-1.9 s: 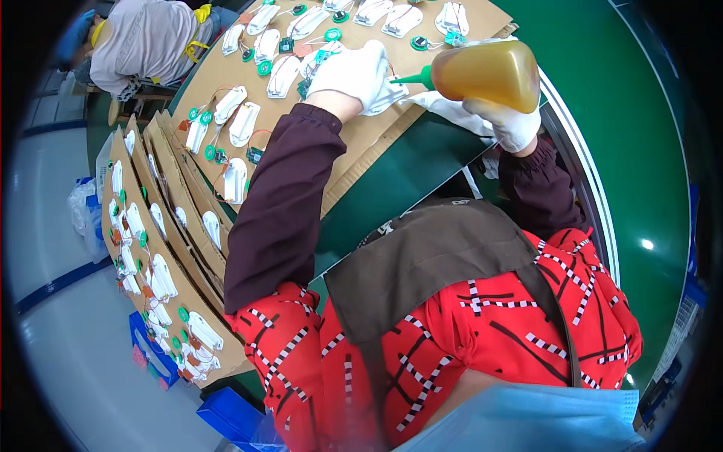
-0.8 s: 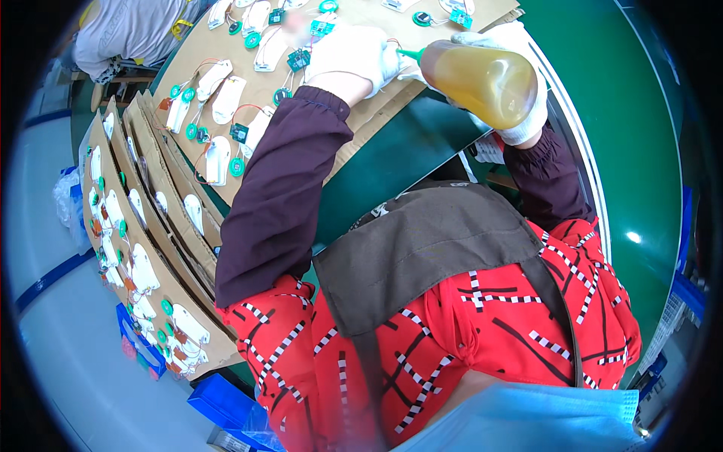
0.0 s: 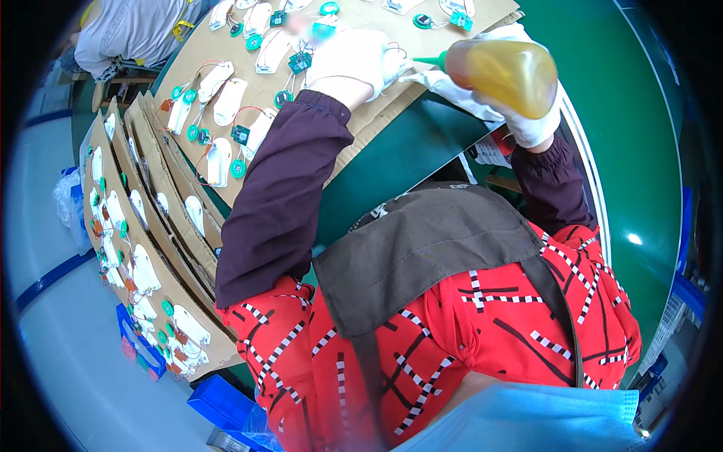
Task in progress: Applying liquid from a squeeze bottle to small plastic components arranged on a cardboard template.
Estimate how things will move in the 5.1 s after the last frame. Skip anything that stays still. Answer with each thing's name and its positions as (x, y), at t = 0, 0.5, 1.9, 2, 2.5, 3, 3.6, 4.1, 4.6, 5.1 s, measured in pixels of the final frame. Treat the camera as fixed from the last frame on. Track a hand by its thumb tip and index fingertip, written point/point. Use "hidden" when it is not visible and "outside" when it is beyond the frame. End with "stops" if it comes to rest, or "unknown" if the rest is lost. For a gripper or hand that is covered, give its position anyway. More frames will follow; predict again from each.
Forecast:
squeeze bottle with green nozzle: (499, 75) (602, 45) outside outside (436, 22) (389, 31) (398, 39) (382, 34) (414, 35) (567, 14)
white plastic component with wired board and green speaker: (394, 63) (373, 55) (374, 84) stops
left hand: (408, 59)/(380, 54) (382, 67)/(361, 62) (308, 36)/(298, 7) (303, 44)/(287, 31) (304, 66)/(292, 44) (305, 73)/(303, 72) (303, 75)/(290, 47) unknown
right hand: (479, 96)/(499, 53) (614, 59)/(602, 36) outside outside (425, 44)/(430, 14) (374, 62)/(380, 19) (383, 78)/(386, 31) (370, 68)/(375, 21) (410, 64)/(411, 25) (590, 37)/(559, 6)

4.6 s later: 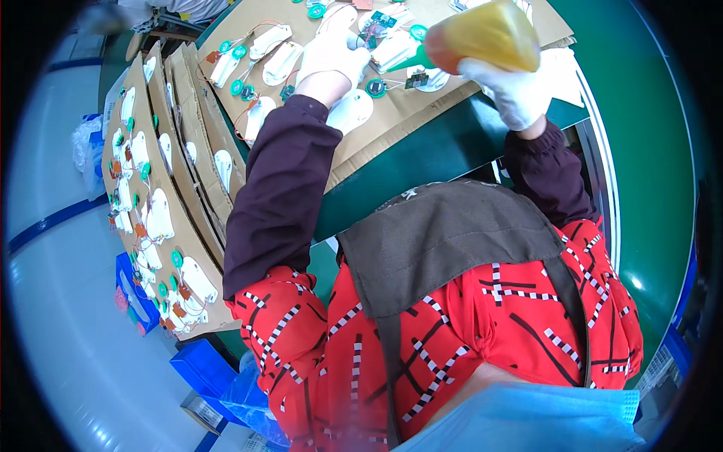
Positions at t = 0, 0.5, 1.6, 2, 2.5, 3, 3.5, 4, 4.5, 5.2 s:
squeeze bottle with green nozzle: (481, 38) (617, 52) outside outside (330, 0) (328, 1) outside outside (574, 19) (543, 14)
left hand: (361, 50)/(351, 24) (338, 48)/(333, 41) (319, 30)/(313, 30) (313, 34)/(308, 34) (307, 37)/(302, 38) (307, 37)/(302, 36) (310, 35)/(304, 36) (310, 34)/(300, 36) (357, 15)/(347, 10) (384, 29)/(366, 25)
right hand: (473, 64)/(479, 29) (634, 77)/(612, 43) outside outside unknown

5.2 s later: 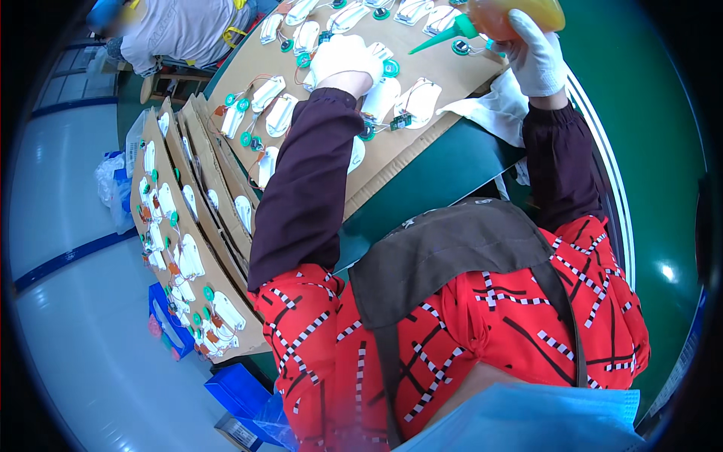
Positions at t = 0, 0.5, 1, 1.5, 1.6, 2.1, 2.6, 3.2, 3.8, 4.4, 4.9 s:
squeeze bottle with green nozzle: (504, 15) (440, 14) (451, 15) (443, 23) (441, 23) (454, 33) (442, 28) (440, 37) (436, 32) (462, 44) (462, 29)
left hand: (372, 60)/(357, 57) (362, 49)/(355, 44) (368, 55)/(364, 55) (367, 61)/(361, 56) (367, 60)/(364, 54) (367, 44)/(362, 44) (382, 54)/(364, 53) (378, 49)/(364, 50) (374, 49)/(364, 53) (377, 49)/(361, 48) (372, 52)/(361, 43)
right hand: (514, 11)/outside (437, 21)/outside (458, 12)/outside (422, 46)/outside (419, 51)/outside (438, 55)/(447, 20) (419, 57)/outside (419, 64)/(432, 9) (435, 12)/(426, 7) (449, 72)/(456, 25) (448, 48)/(452, 16)

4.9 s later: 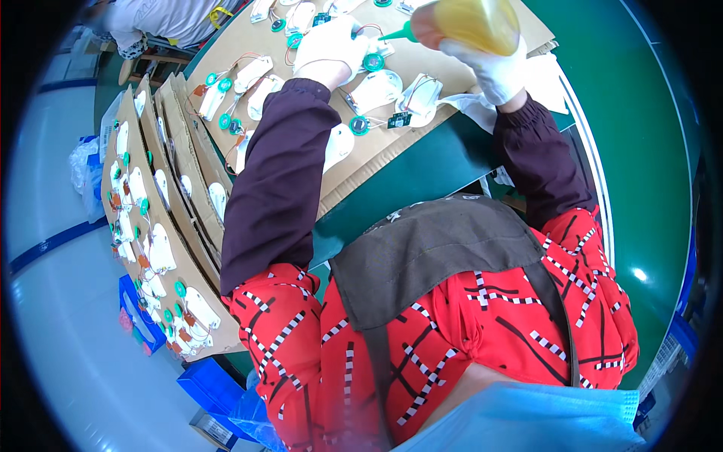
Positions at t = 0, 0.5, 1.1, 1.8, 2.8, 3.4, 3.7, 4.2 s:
squeeze bottle with green nozzle: (465, 25) (441, 31) (455, 30) (570, 36) outside outside outside outside
white plastic component with green circuit board: (378, 49) (376, 47) (376, 48) (363, 60) stops
left hand: (366, 39)/(354, 30) (381, 45)/(352, 32) (376, 39)/(360, 30) (355, 26)/(340, 13) (301, 16)/(284, 25) (277, 33)/(275, 29) (266, 31)/(263, 28) (268, 35)/(269, 34)
right hand: (448, 43)/(457, 11) (421, 57)/(442, 3) (440, 50)/(450, 17) (591, 45)/(564, 20) outside outside outside outside

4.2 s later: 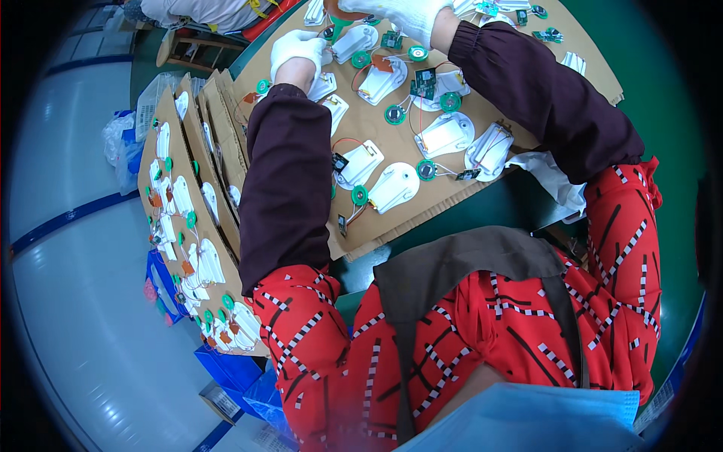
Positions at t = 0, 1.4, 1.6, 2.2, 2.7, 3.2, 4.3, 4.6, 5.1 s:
squeeze bottle with green nozzle: (340, 8) (354, 26) (359, 24) (363, 30) (363, 32) outside outside outside outside
left hand: (321, 39)/(320, 37) (331, 51)/(330, 50) (332, 49)/(331, 48) (330, 50)/(328, 48) (332, 53)/(328, 64) (325, 60)/(324, 53) (304, 36)/(296, 30) (301, 41)/(299, 39) (298, 47)/(295, 44)
right hand: (340, 5)/outside (358, 25)/outside (352, 16)/outside (350, 53)/(335, 8) (355, 46)/(346, 6) outside outside outside (292, 12)/outside

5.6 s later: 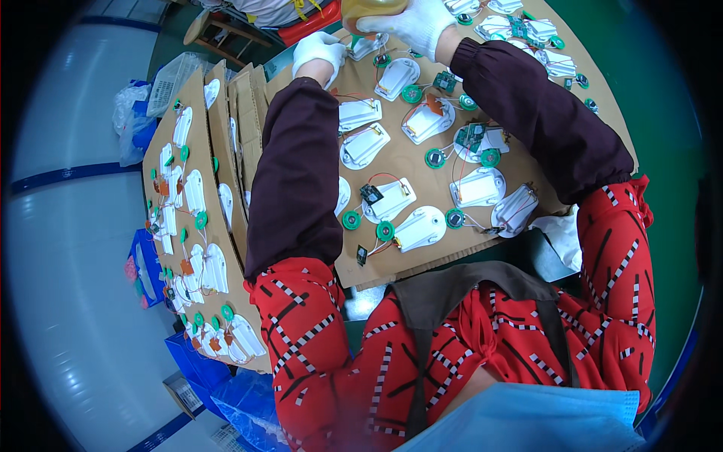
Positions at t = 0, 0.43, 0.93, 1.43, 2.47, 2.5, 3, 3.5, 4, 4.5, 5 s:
squeeze bottle with green nozzle: (371, 9) (368, 11) (368, 15) (379, 17) (379, 19) (381, 18) (392, 17) (402, 17) (601, 26) (532, 8) outside
left hand: (342, 48)/(338, 45) (343, 50)/(339, 46) (344, 51)/(342, 48) (346, 52)/(341, 49) (344, 51)/(342, 49) (344, 51)/(342, 49) (347, 49)/(345, 48) (342, 48)/(338, 49) (332, 37)/(327, 21) (406, 37)/(398, 31) (411, 17)/(398, 10)
right hand: (355, 27)/outside (366, 19)/outside (361, 26)/outside (369, 31)/outside (362, 41)/outside (362, 42)/outside (396, 17)/outside (404, 13)/outside unknown

